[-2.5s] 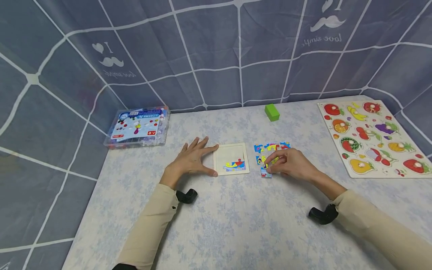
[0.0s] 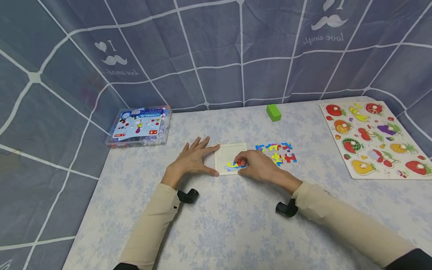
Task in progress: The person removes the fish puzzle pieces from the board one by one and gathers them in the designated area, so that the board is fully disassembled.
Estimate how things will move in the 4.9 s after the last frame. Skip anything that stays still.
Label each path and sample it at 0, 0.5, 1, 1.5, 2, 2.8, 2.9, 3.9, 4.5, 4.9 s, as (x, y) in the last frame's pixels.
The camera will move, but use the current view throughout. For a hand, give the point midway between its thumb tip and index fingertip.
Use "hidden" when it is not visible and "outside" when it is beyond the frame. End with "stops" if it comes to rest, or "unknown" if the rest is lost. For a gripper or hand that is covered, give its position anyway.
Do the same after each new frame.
yellow and blue edge puzzle piece: (232, 167) (232, 166) (232, 166) (260, 167) (281, 171) (279, 172) (279, 172) hidden hidden hidden
right hand: (235, 168) (235, 168) (235, 165) (261, 165) (283, 170) (281, 170) (280, 170) (246, 162) (242, 163) (241, 162)

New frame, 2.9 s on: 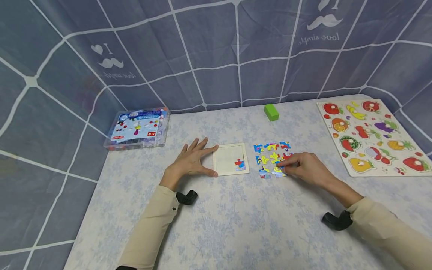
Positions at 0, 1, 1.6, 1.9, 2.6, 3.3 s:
red and blue corner puzzle piece: (240, 164) (240, 164) (240, 165) (240, 165) (247, 164) (296, 169)
right hand: (279, 169) (244, 162) (241, 163) (239, 162) (246, 161) (295, 165)

